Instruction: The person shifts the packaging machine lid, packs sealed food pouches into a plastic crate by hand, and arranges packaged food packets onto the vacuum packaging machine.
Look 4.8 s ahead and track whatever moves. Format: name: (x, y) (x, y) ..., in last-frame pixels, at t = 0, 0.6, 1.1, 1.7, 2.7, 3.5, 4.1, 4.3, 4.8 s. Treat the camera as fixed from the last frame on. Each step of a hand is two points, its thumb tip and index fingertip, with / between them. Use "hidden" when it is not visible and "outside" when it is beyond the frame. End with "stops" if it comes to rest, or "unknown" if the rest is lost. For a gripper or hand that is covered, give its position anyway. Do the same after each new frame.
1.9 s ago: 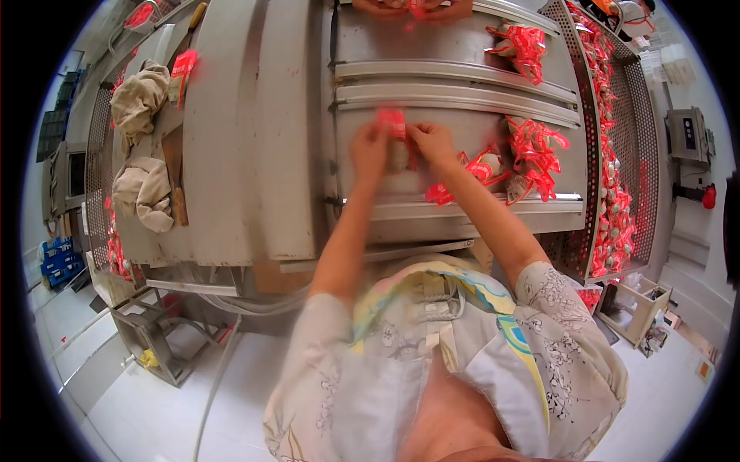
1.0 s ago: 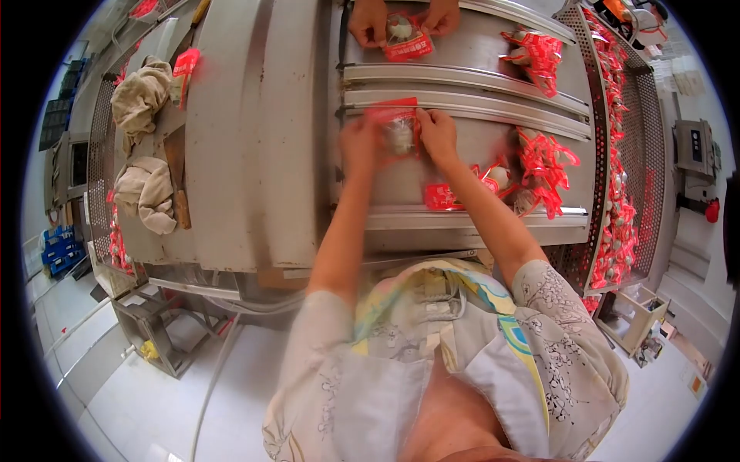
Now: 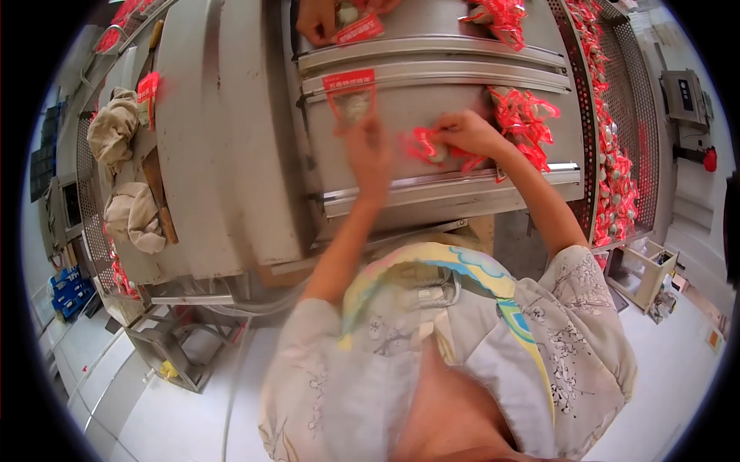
red and clear egg pouch: (430, 146) (422, 115) (418, 101) (407, 86) (410, 95) stops
red and clear egg pouch: (468, 159) (468, 159) (468, 159) (468, 159) (448, 171) (387, 164) (394, 167) (393, 170) (381, 176)
left hand: (379, 131)/(372, 120) (408, 102)/(411, 107) (395, 99)/(397, 100) (416, 115)/(420, 96) (429, 163)/(434, 166) (361, 178)/(357, 173) (363, 185)/(352, 178) (366, 190)/(353, 182) (363, 207)/(362, 201)
right hand: (434, 139)/(435, 136) (436, 101)/(433, 109) (427, 85)/(431, 95) (424, 66)/(432, 66) (451, 169)/(448, 183) (400, 166)/(408, 164) (403, 177)/(407, 171) (401, 177)/(406, 170) (386, 181)/(394, 176)

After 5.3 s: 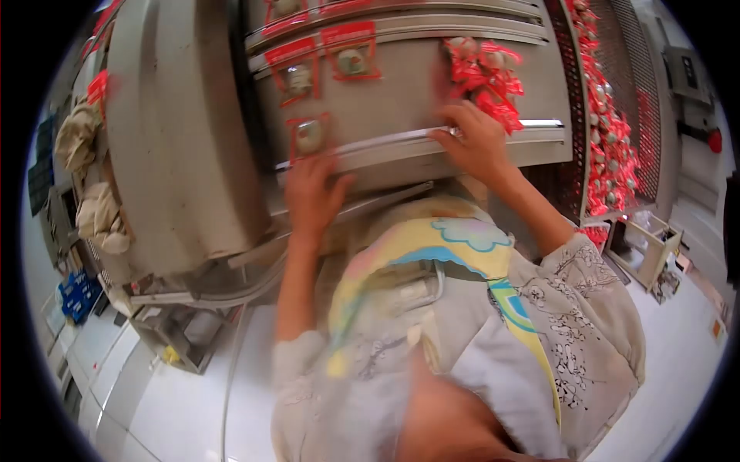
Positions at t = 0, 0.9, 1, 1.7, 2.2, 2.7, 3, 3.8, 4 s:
red and clear egg pouch: (443, 114) (397, 116) (396, 118) (400, 114) (374, 110) (363, 113) (364, 115) (352, 121) (352, 121)
left hand: (348, 174)/(336, 158) (386, 127)/(388, 133) (382, 109)/(393, 119) (399, 125)/(402, 127) (362, 138)/(355, 123) (345, 144)/(338, 118) (340, 128)/(328, 113) (417, 114)/(409, 106) (452, 86)/(446, 86)
right hand: (433, 135)/(441, 116) (392, 124)/(401, 110) (380, 129)/(383, 119) (414, 125)/(421, 131) (396, 120)/(407, 121) (385, 134)/(396, 126) (384, 126)/(396, 126) (468, 117)/(464, 120) (479, 103)/(466, 112)

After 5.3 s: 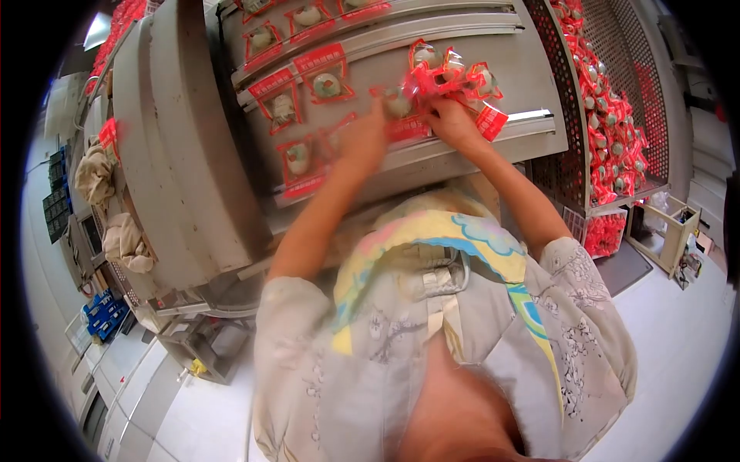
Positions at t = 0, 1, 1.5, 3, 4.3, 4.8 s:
red and clear egg pouch: (400, 111) (401, 116) (400, 117) (403, 130) stops
red and clear egg pouch: (424, 64) (424, 64) (424, 64) (422, 75) (391, 79) (402, 76)
left hand: (389, 142)/(376, 109) (388, 141)/(379, 109) (384, 135)/(383, 107) (398, 160)/(402, 153) (368, 69)/(365, 79) (376, 77)/(374, 80)
right hand: (421, 117)/(426, 112) (427, 125)/(428, 112) (427, 130)/(430, 118) (418, 57)/(402, 57) (399, 60)/(406, 67) (401, 56)/(410, 64)

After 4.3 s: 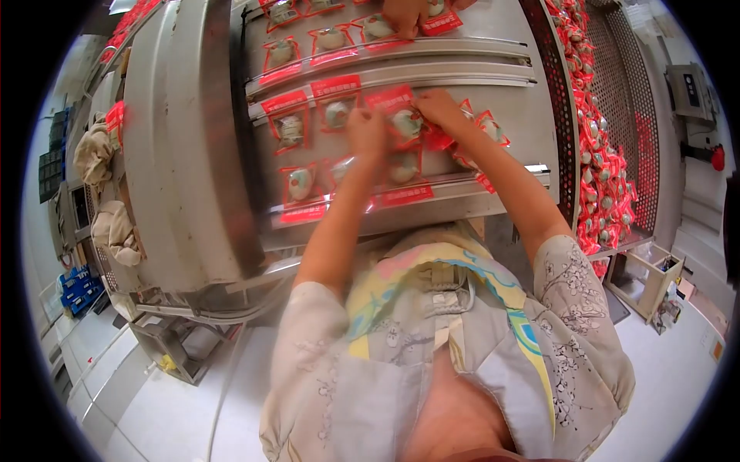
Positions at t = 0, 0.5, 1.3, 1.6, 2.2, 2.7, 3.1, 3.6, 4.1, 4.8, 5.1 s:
red and clear egg pouch: (401, 118) (411, 115) (409, 113) (416, 118) (415, 110) (431, 118) (419, 123) (404, 114) (410, 120) (398, 95) (386, 89)
left hand: (381, 106)/(376, 115) (386, 112)/(383, 115) (383, 105)/(385, 106) (387, 107)/(388, 108) (382, 99)/(384, 102) (418, 102)/(407, 82) (405, 103)/(403, 96) (379, 98)/(379, 102) (379, 106)/(376, 105) (414, 121)/(413, 96) (408, 114)/(408, 93)
right hand: (412, 101)/(417, 108) (414, 96)/(421, 105) (414, 91)/(418, 101) (413, 96)/(416, 107) (418, 88)/(419, 100) (410, 98)/(401, 104) (410, 103)/(407, 103) (417, 94)/(411, 98) (410, 99)/(417, 111) (418, 87)/(422, 91) (404, 65)/(407, 60)

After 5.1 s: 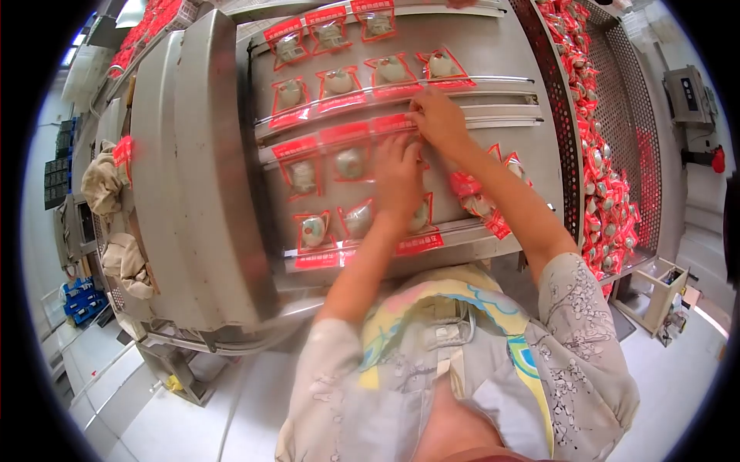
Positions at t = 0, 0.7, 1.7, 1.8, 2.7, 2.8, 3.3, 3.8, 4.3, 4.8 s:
red and clear egg pouch: (476, 173) (502, 151) (467, 148) (466, 145) (453, 138) stops
red and clear egg pouch: (513, 171) (513, 171) (513, 171) (513, 171) (510, 182) (515, 178) (533, 158) (513, 153) (507, 137) (509, 137)
left hand: (418, 165)/(419, 144) (450, 156)/(441, 137) (439, 138)/(447, 144) (439, 135)/(443, 139) (480, 184)/(477, 158) (485, 181)/(480, 156) (522, 145)/(522, 153) (494, 145)/(498, 151) (514, 171)/(507, 159) (475, 208)/(466, 192)
right hand: (414, 112)/(417, 106) (493, 142)/(487, 142) (475, 133)/(475, 142) (473, 128)/(474, 138) (507, 172)/(505, 164) (517, 169)/(516, 162) (546, 155)/(537, 151) (524, 137)/(522, 146) (523, 127)/(526, 127) (514, 131)/(522, 121)

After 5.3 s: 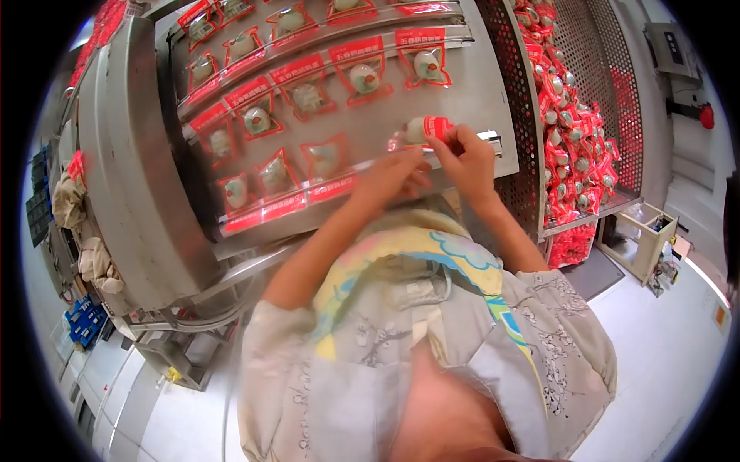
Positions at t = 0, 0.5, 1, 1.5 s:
red and clear egg pouch: (422, 132) (414, 146) (390, 129) (386, 130)
left hand: (420, 149)/(424, 169) (411, 158)/(411, 162) (378, 156)/(366, 146) (369, 158)/(354, 127)
right hand: (434, 140)/(445, 143) (429, 148)/(434, 161) (417, 141)/(424, 140) (414, 148)/(422, 144)

